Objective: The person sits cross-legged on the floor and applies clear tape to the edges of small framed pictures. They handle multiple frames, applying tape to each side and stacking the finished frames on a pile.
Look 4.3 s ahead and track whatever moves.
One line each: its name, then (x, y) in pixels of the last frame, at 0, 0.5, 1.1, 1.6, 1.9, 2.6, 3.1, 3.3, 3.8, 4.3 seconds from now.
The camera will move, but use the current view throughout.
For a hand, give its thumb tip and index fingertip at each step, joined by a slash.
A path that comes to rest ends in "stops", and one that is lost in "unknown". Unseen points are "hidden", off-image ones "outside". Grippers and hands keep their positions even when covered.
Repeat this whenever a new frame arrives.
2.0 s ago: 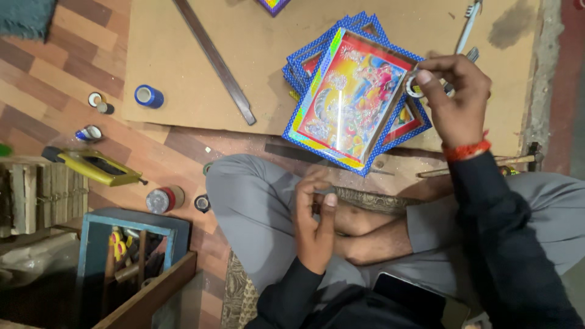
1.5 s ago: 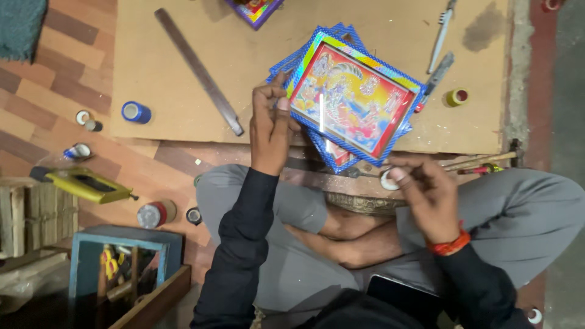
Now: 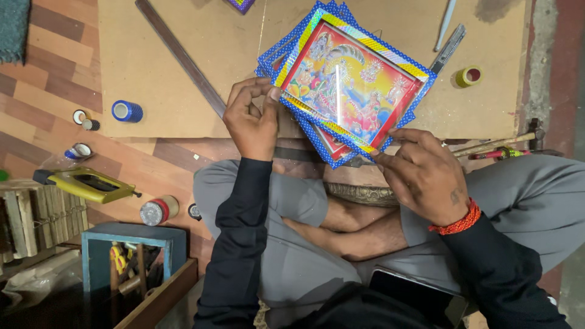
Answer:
blue-bordered framed deity picture: (353, 84) (353, 83) (346, 86) (345, 88) (344, 87) (341, 85) (351, 82) stops
small roll of shiny yellow tape: (381, 159) (379, 159) (364, 169) (369, 172) (367, 172) (413, 124) (367, 174) (359, 174) (351, 171) (352, 166)
left hand: (275, 92)/(271, 92) (282, 93)/(269, 88) (332, 129)/(309, 95) (347, 182)/(346, 141) (342, 184)/(344, 148) (322, 173)/(320, 166) (305, 150)/(302, 147) (357, 187)/(355, 167) (322, 153)/(317, 156) (280, 117)/(272, 119)
right hand: (390, 170)/(375, 156) (386, 170)/(374, 155) (365, 168)/(365, 165) (368, 168)/(372, 164) (368, 166)/(373, 160) (422, 113)/(427, 105) (366, 181)/(380, 166) (364, 181)/(372, 177) (358, 179)/(354, 172) (359, 174)/(350, 164)

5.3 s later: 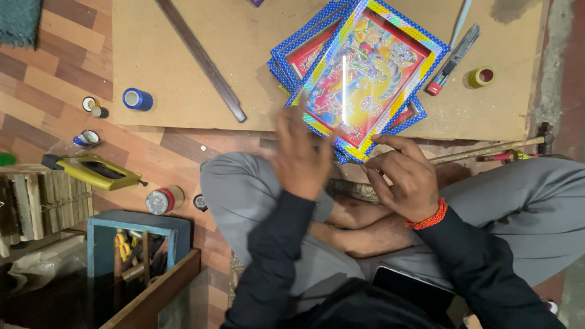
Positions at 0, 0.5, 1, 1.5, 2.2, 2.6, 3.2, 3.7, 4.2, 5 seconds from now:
blue-bordered framed deity picture: (366, 78) (366, 78) (366, 80) (366, 80) (337, 60) outside hidden hidden hidden hidden
blue-bordered framed deity picture: (340, 77) (340, 77) (340, 77) (340, 77) (340, 77) (340, 77) (340, 77) (340, 77) (352, 88) (352, 88)
small roll of shiny yellow tape: (368, 167) (367, 168) (368, 169) (382, 155) (374, 141) (373, 151) (372, 150) (363, 160) (356, 167) (354, 170)
left hand: (336, 133)/(301, 94) (346, 171)/(346, 135) (346, 179)/(350, 143) (344, 181)/(342, 154) (265, 103)/(270, 106) outside (361, 155)/(362, 137) (345, 139)/(342, 137) (291, 64)/(286, 63) (295, 53)/(270, 27)
right hand: (369, 166)/(369, 162) (369, 164)/(373, 163) (369, 164)/(375, 160) (385, 149)/(396, 144) (380, 138)/(389, 128) (377, 148)/(383, 137) (379, 158)/(389, 147) (363, 165)/(369, 160) (354, 173)/(349, 161) (351, 176)/(348, 164)

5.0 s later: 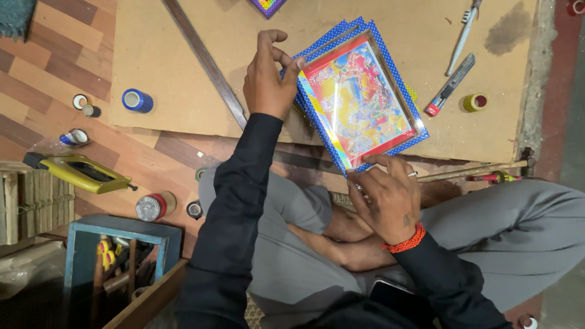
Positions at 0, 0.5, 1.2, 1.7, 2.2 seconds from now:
blue-bordered framed deity picture: (358, 99) (359, 100) (359, 100) (357, 102) (370, 104)
small roll of shiny yellow tape: (356, 180) (358, 178) (362, 183) (404, 164) (373, 182)
left hand: (302, 62)/(280, 35) (356, 169)/(344, 129) (336, 184)/(345, 156) (317, 177)/(315, 172) (288, 155)/(294, 149)
right hand: (353, 186)/(351, 173) (354, 184)/(354, 179) (362, 179)/(368, 175) (411, 158)/(415, 153) (374, 189)/(385, 174)

